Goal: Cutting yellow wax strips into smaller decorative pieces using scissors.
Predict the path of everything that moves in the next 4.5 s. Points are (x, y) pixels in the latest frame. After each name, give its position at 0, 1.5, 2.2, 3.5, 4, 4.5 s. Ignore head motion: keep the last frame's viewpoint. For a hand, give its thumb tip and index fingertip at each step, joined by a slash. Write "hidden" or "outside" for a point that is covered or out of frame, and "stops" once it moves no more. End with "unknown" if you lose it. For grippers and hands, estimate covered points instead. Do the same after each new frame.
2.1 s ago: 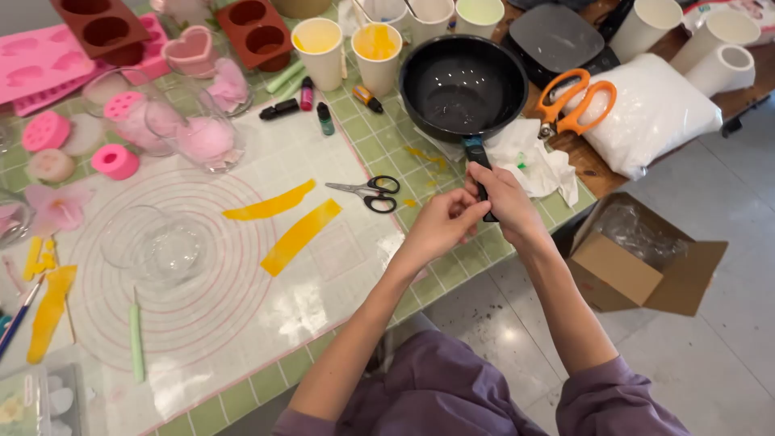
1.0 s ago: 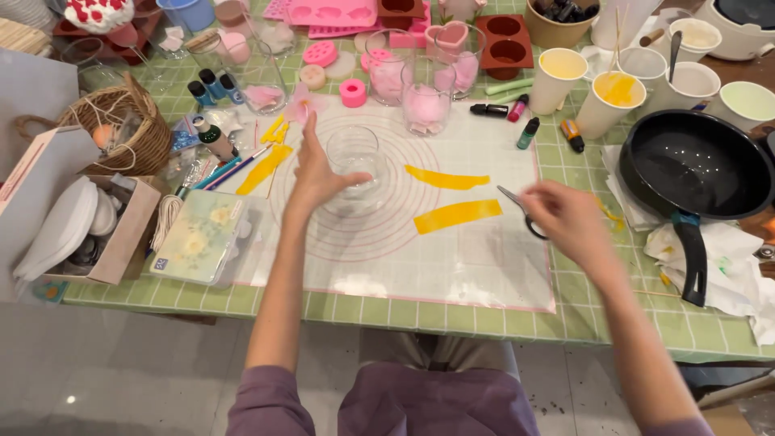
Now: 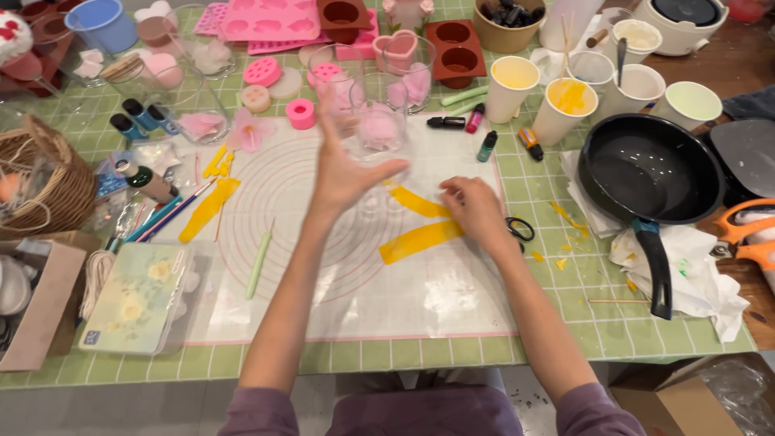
empty clear glass: (375, 170) (442, 160) stops
pale green wax stick with wick: (258, 264) (258, 264) (258, 264) hidden (450, 200) (448, 198)
small teal dye bottle: (487, 147) (520, 137) (505, 131) stops
left hand: (406, 163)/(327, 83) (448, 133)/(452, 124) (445, 111)/(449, 104) (305, 215)/(301, 211) (440, 171)/(451, 166) (431, 171)/(444, 173)
right hand: (444, 201)/(441, 191) (501, 160)/(524, 137) (448, 208)/(452, 195) (428, 215)/(428, 204) (451, 208)/(432, 210) (448, 209)/(434, 220)

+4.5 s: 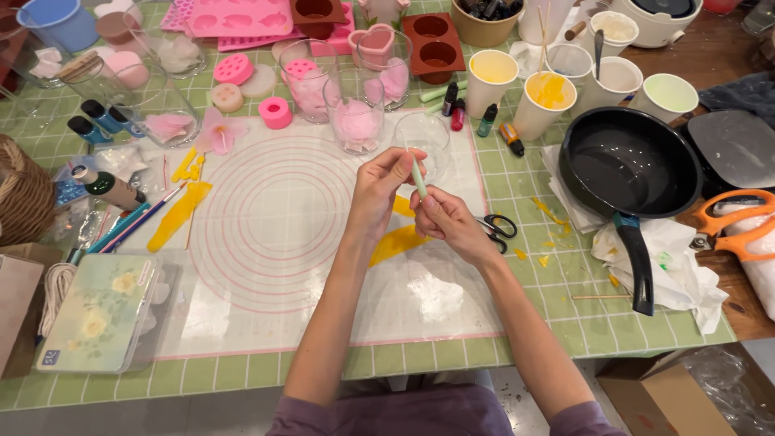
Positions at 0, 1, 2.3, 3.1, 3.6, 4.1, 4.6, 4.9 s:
pale green wax stick with wick: (419, 179) (397, 179) (392, 169) (386, 168) (288, 124) (245, 159) stops
left hand: (408, 157)/(423, 159) (394, 159)/(408, 155) (413, 178)/(417, 175) (414, 179)/(416, 176) (307, 124)/(304, 129) (257, 173)/(237, 174) (332, 174)/(335, 168) (395, 194)/(398, 191)
right hand: (427, 197)/(413, 209) (419, 201)/(391, 218) (435, 192)/(415, 198) (448, 183)/(418, 195) (444, 183)/(410, 192) (503, 169)/(459, 174) (509, 157)/(487, 162) (482, 188)/(483, 186)

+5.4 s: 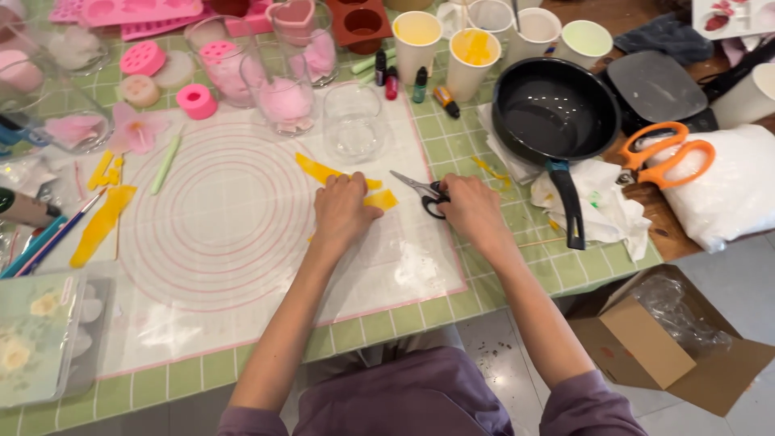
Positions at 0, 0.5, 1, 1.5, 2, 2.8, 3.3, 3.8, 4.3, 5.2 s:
small black-handled scissors: (426, 191) (419, 188) (360, 161) (353, 162) (325, 200) (341, 198) stops
wide yellow wax strip: (373, 202) (345, 198) (322, 210) (324, 213) (297, 195) (307, 203) stops
left hand: (378, 215)/(362, 193) (366, 172)/(364, 169) (355, 185)/(359, 190) (359, 191)/(361, 198) (331, 169)/(339, 170) (341, 182)/(350, 179) stops
right hand: (443, 208)/(446, 190) (414, 203)/(412, 198) (387, 176)/(383, 185) (382, 191)/(383, 194) (367, 226)/(378, 221) (366, 231)/(388, 224) (367, 226)/(393, 227) (369, 223)/(402, 227) (366, 229)/(391, 226) (368, 224)/(397, 229)

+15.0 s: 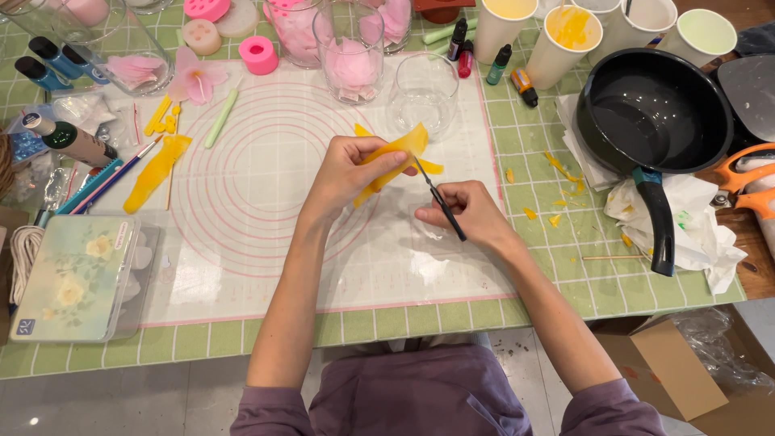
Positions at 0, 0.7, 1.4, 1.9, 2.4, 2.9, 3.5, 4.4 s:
right hand: (418, 212)/(445, 220) (418, 210)/(453, 222) (418, 213)/(445, 219) (419, 209)/(453, 223) (416, 217)/(444, 218) (417, 212)/(445, 220) (422, 202)/(464, 216) (420, 208)/(445, 217)

